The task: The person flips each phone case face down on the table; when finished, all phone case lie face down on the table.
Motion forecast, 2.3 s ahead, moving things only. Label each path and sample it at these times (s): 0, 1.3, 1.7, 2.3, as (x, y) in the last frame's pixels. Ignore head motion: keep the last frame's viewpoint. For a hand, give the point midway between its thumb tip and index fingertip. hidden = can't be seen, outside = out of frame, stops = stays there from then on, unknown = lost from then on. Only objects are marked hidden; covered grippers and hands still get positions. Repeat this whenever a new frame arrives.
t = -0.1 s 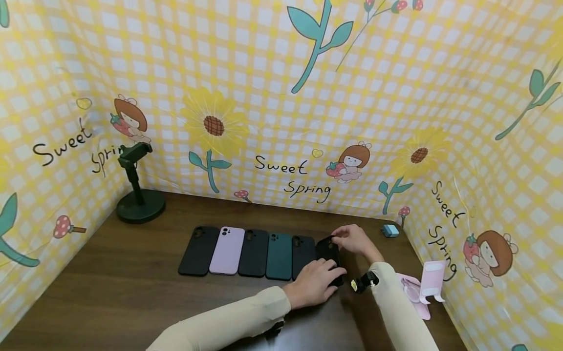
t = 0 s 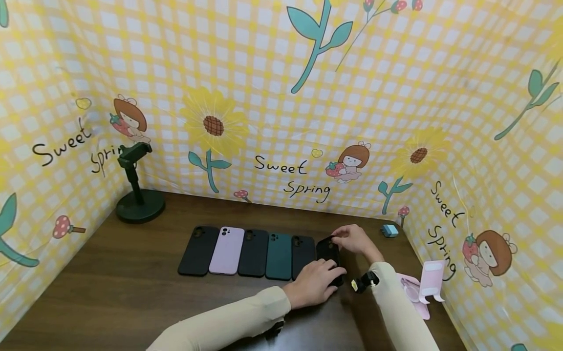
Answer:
left hand: (332, 277) (309, 267) (314, 270) (316, 273)

